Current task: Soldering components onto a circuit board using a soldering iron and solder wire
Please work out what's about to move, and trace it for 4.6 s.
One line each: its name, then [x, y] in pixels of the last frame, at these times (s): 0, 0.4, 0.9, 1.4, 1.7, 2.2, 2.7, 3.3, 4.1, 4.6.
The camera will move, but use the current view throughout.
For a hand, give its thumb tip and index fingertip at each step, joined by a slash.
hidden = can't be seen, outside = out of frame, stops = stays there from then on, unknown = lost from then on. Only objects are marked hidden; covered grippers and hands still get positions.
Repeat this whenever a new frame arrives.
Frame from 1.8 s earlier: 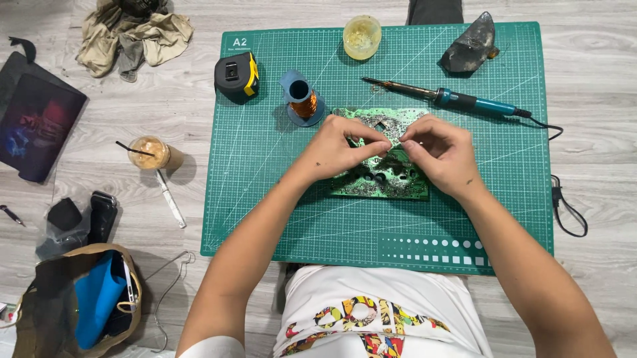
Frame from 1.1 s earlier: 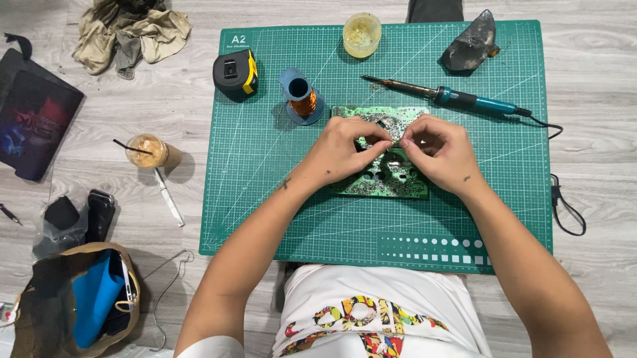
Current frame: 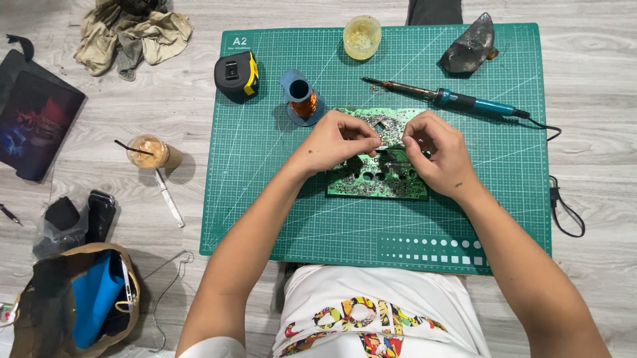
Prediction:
left hand: [373, 144]/[380, 144] [373, 145]/[380, 147] [380, 150]/[386, 149] [381, 148]/[385, 144] [383, 150]/[388, 147] [389, 156]/[387, 154] [386, 149]/[385, 151] stops
right hand: [404, 137]/[407, 142] [401, 142]/[405, 145] [400, 147]/[402, 147] [403, 142]/[405, 145] [400, 144]/[404, 149] [393, 148]/[400, 152] [411, 140]/[413, 146] [404, 144]/[415, 136] [405, 148]/[414, 133] [404, 147]/[406, 127]

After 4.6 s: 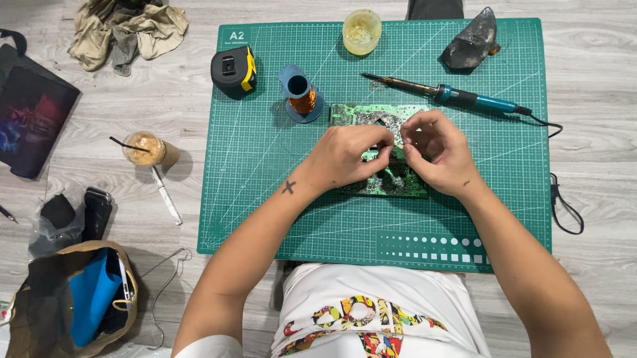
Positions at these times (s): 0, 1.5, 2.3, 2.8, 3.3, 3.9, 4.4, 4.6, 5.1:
thin piece of solder wire: [398, 147] [394, 144] [393, 143] [392, 138] [395, 130] [400, 129] stops
left hand: [391, 144]/[390, 144] [378, 147]/[377, 150] [372, 143]/[368, 144] [366, 139]/[363, 142] [363, 138]/[369, 137] [373, 130]/[376, 129] [371, 124]/[379, 123] [369, 124]/[378, 124] [371, 130]/[386, 124]
right hand: [406, 145]/[408, 124] [412, 141]/[423, 114] [412, 144]/[423, 119] [417, 137]/[426, 115] [423, 130]/[433, 107] [422, 133]/[430, 106] [424, 135]/[429, 108] [420, 140]/[426, 113] [422, 141]/[426, 113]

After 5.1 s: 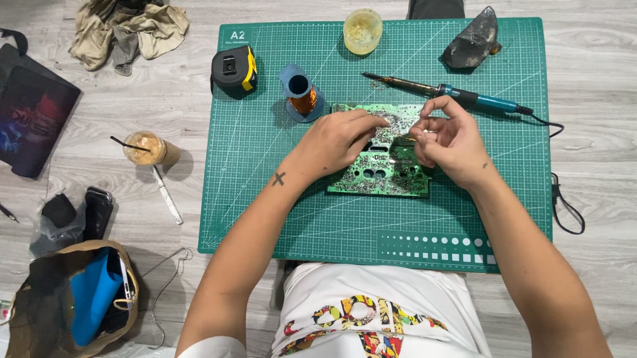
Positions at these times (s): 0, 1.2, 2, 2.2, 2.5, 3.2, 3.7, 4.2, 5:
left hand: [371, 128]/[386, 123] [376, 120]/[384, 119] [377, 119]/[384, 117] [376, 117]/[384, 118] [378, 121]/[384, 119] [380, 127]/[385, 124] [378, 125]/[386, 127] [381, 130]/[386, 126] [389, 137]/[393, 140]
right hand: [422, 139]/[426, 112] [423, 127]/[418, 124] [424, 125]/[423, 121] [428, 124]/[425, 120] [428, 124]/[424, 124] [428, 121]/[426, 124] [428, 122]/[427, 121] [425, 124]/[424, 122] [407, 138]/[404, 135]

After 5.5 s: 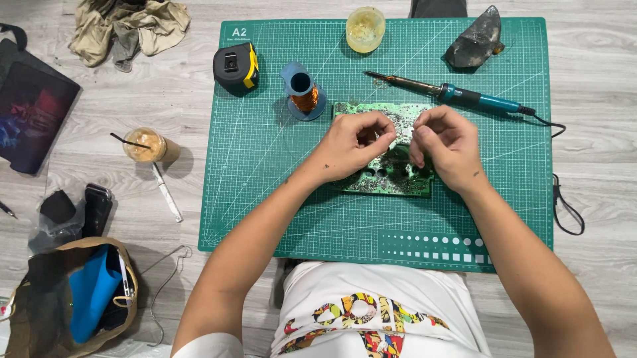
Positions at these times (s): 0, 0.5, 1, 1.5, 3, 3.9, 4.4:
teal soldering iron: [450, 94] [450, 94] [450, 94] [450, 94] [453, 91] [520, 80] [535, 73]
left hand: [389, 136]/[390, 139] [393, 138]/[394, 136] [394, 140]/[393, 138] [390, 138]/[389, 137] [356, 132]/[353, 130] [357, 128]/[354, 123] [362, 124]/[359, 121]
right hand: [419, 129]/[416, 125] [409, 140]/[408, 134] [408, 142]/[408, 138] [410, 138]/[411, 135] [470, 103]/[474, 88] [537, 73]/[564, 79] [556, 77]/[553, 57]

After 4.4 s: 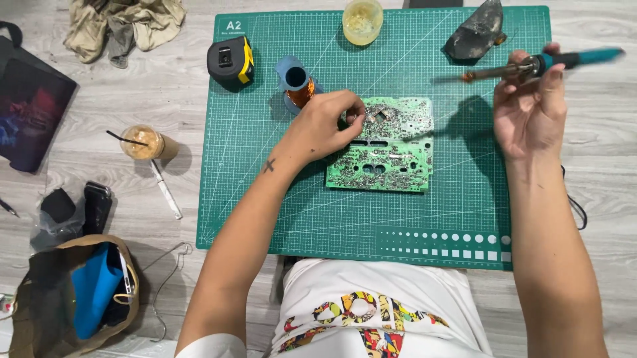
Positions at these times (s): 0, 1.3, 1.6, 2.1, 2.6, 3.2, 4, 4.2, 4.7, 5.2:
teal soldering iron: [538, 66] [467, 97] [469, 98] [470, 96] [469, 95] [478, 89] [487, 80] [484, 82] [478, 87] [461, 107]
left hand: [359, 120]/[356, 117] [374, 112]/[379, 102] [379, 119]/[382, 108] [381, 125]/[384, 103] [385, 126]/[389, 105] [386, 128]/[390, 122] [385, 124]/[392, 118] [385, 120]/[392, 119] [383, 119]/[387, 117] [386, 114]/[392, 108]
right hand: [560, 69]/[557, 49] [478, 109]/[488, 83] [480, 108]/[487, 82] [483, 105]/[489, 79] [484, 103]/[486, 81] [500, 97]/[495, 78] [508, 86]/[505, 67] [503, 88]/[502, 69] [493, 97]/[500, 76] [467, 113]/[474, 88]

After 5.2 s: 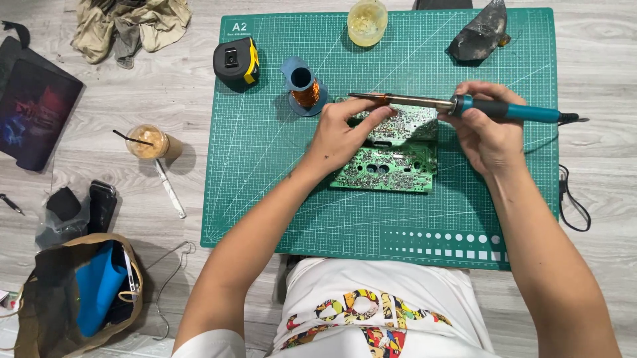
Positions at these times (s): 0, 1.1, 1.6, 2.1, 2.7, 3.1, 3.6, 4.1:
teal soldering iron: [462, 105] [476, 92] [493, 86] [465, 101] [458, 95] [465, 89] [455, 91] [453, 94]
left hand: [388, 113]/[393, 107] [388, 115]/[394, 117] [387, 114]/[395, 112] [391, 113]/[387, 96] [383, 99]/[392, 97] [386, 95]/[393, 94] [377, 87]/[350, 71] [376, 90]/[353, 71]
right hand: [468, 112]/[475, 87] [487, 100]/[499, 87] [507, 95]/[522, 80] [475, 110]/[484, 99] [471, 95]/[478, 89] [474, 88]/[481, 84] [467, 89]/[472, 87] [461, 95]/[467, 90]

